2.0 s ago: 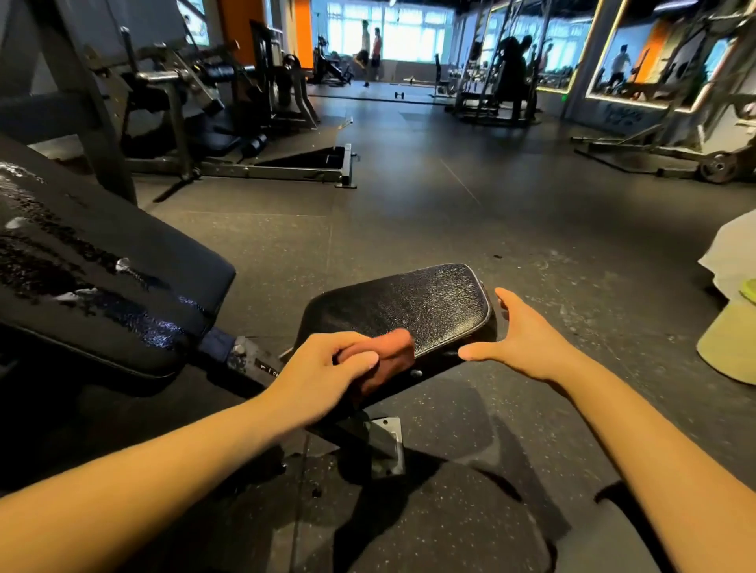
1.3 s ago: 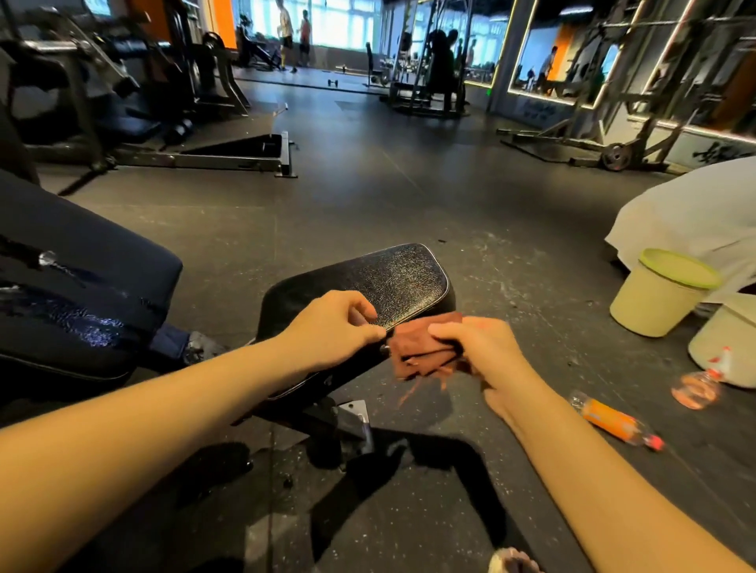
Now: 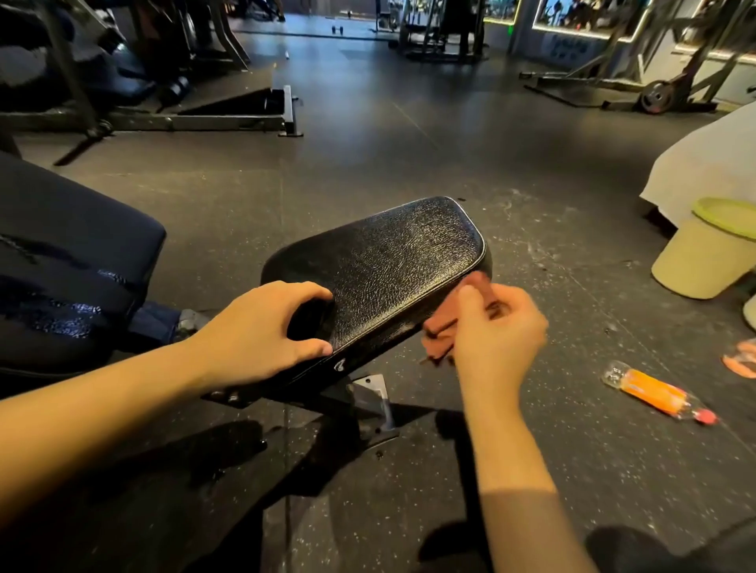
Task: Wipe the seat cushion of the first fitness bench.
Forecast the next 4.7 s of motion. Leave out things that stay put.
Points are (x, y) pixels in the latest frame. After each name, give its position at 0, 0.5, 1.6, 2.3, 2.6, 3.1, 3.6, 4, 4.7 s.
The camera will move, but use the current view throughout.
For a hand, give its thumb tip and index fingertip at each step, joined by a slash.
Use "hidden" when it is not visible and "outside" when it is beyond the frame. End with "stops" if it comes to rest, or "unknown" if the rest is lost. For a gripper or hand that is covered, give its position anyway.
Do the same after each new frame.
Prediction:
reddish-brown cleaning cloth: (452, 317) (452, 321) (290, 450) (339, 379) (327, 390) (354, 356) (338, 386) (409, 351) (369, 390)
right hand: (471, 289)/(466, 299) (468, 290)/(460, 304) (313, 393)/(309, 413) (362, 350)/(361, 359) (344, 353)/(347, 368) (377, 322)/(378, 328) (361, 360)/(361, 371) (433, 320)/(429, 328) (379, 342)/(382, 346)

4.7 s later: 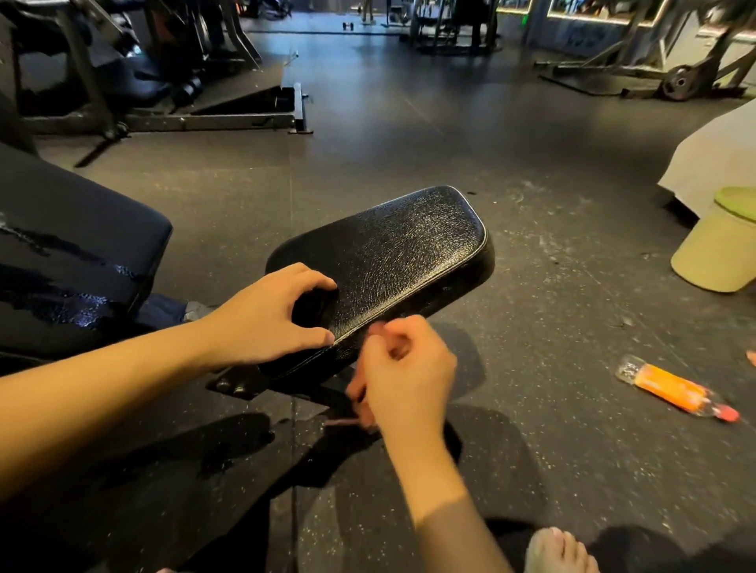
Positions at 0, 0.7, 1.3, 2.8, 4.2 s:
reddish-brown cleaning cloth: (367, 380) (490, 281) (417, 333) (326, 417) (406, 314)
left hand: (338, 335)/(340, 282) (332, 332)/(337, 281) (338, 334)/(337, 282) (324, 337)/(333, 282) (320, 336)/(333, 285)
right hand: (378, 332)/(380, 336) (493, 274)/(489, 267) (413, 329)/(409, 323) (343, 357)/(349, 366) (394, 337)/(407, 326)

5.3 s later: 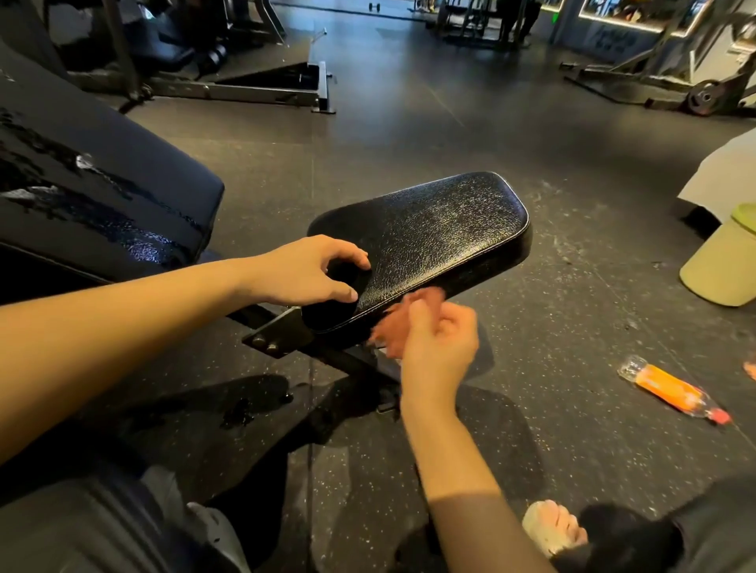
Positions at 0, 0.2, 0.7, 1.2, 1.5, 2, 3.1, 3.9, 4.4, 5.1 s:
reddish-brown cleaning cloth: (399, 323) (339, 361) (461, 289) (508, 268) (421, 349) (554, 243) (520, 205) (513, 188) (566, 258) (536, 216)
left hand: (356, 293)/(373, 268) (359, 293)/(372, 264) (361, 296)/(372, 264) (396, 290)/(399, 255) (432, 274)/(434, 245) (505, 225)/(487, 203) (548, 231)/(502, 201) (547, 231)/(506, 209) (537, 229)/(508, 200) (538, 235)/(505, 207)
right hand: (416, 306)/(424, 308) (354, 333)/(370, 340) (475, 270)/(491, 273) (524, 251)/(531, 249) (423, 324)/(433, 323) (551, 239)/(557, 225) (514, 183)/(509, 183) (516, 181)/(514, 188) (543, 220)/(537, 221) (536, 213)/(535, 215)

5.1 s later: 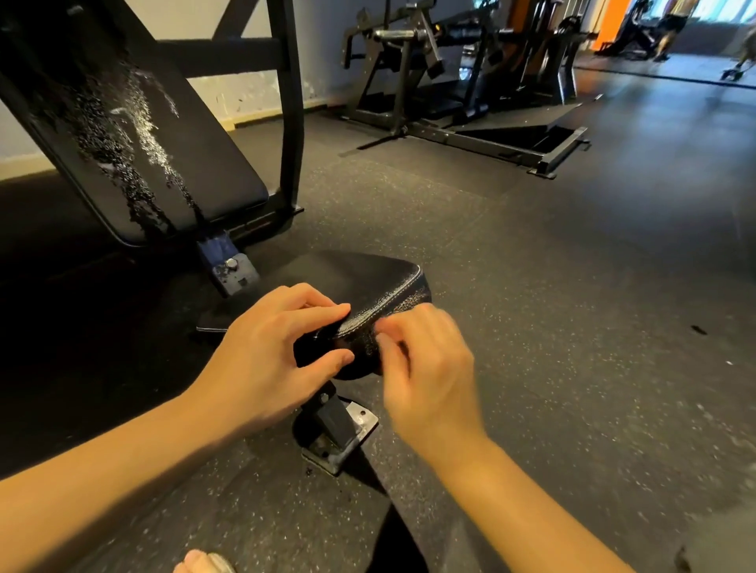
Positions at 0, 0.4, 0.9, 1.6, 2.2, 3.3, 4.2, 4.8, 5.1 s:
reddish-brown cleaning cloth: (385, 337) (373, 345) (409, 347) (462, 299) (410, 310) (362, 369) (350, 328) (432, 288) (411, 203)
left hand: (349, 354)/(351, 305) (351, 352)/(355, 303) (352, 348)/(355, 299) (350, 352)/(353, 300) (351, 351)/(355, 301) (308, 357)/(349, 308) (296, 335)/(339, 312) (404, 265)/(393, 260) (440, 218)/(404, 201)
right hand: (390, 333)/(383, 335) (377, 340)/(375, 342) (420, 303)/(414, 307) (472, 267)/(494, 252) (418, 326)/(405, 310) (338, 359)/(346, 352) (348, 367)/(329, 348) (436, 258)/(429, 236) (431, 196)/(405, 183)

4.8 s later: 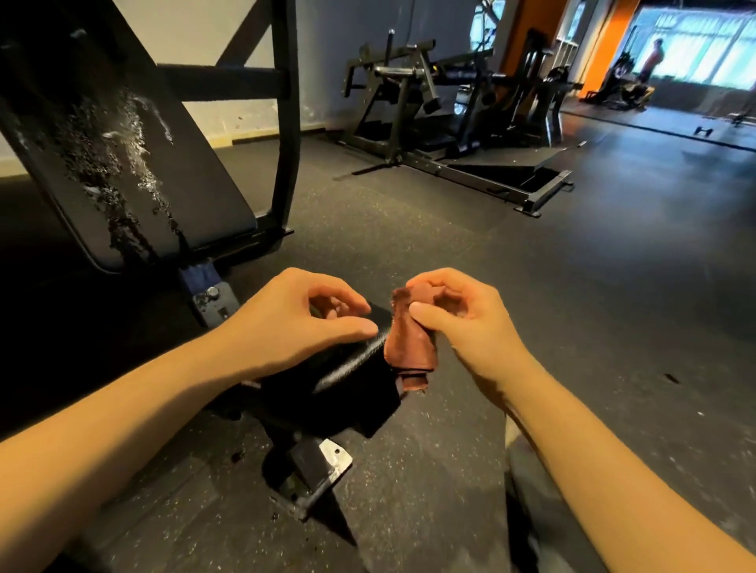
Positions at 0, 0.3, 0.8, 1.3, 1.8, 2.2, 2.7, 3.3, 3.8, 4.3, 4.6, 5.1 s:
reddish-brown cleaning cloth: (410, 343) (395, 255) (376, 224) (363, 279) (409, 314) (376, 313) (370, 311) (408, 327) (374, 314) (361, 308) (369, 314) (378, 317)
left hand: (382, 327)/(373, 315) (422, 275)/(388, 253) (373, 227)/(369, 223) (380, 269)/(356, 278) (420, 304)/(376, 319) (413, 305)/(368, 316) (411, 311)/(368, 316) (416, 306)/(375, 308) (409, 314)/(367, 316) (386, 346)/(357, 321) stops
right hand: (416, 312)/(410, 291) (415, 249)/(391, 235) (380, 198)/(368, 204) (347, 266)/(342, 265) (391, 298)/(397, 301) (363, 299)/(366, 298) (360, 298)/(360, 292) (394, 319)/(392, 315) (360, 298)/(358, 295) (346, 290)/(347, 289) (358, 302)/(358, 301) (367, 306)/(368, 305)

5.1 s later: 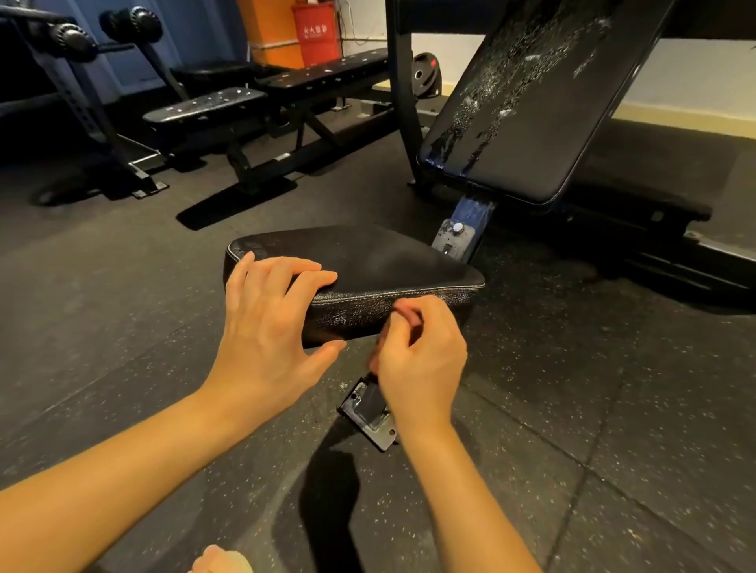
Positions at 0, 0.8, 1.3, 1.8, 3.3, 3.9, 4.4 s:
reddish-brown cleaning cloth: (390, 334) (453, 324) (411, 321) (325, 375) (359, 350) (451, 316) (409, 337)
left hand: (340, 344)/(328, 282) (340, 343)/(328, 282) (340, 351)/(331, 281) (299, 349)/(308, 280) (293, 344)/(308, 278) (312, 330)/(311, 286) (320, 328)/(311, 287)
right hand: (402, 315)/(395, 312) (457, 313)/(451, 315) (412, 316)/(405, 316) (338, 328)/(330, 330) (377, 317)/(369, 314) (447, 303)/(441, 304) (430, 302)/(424, 297)

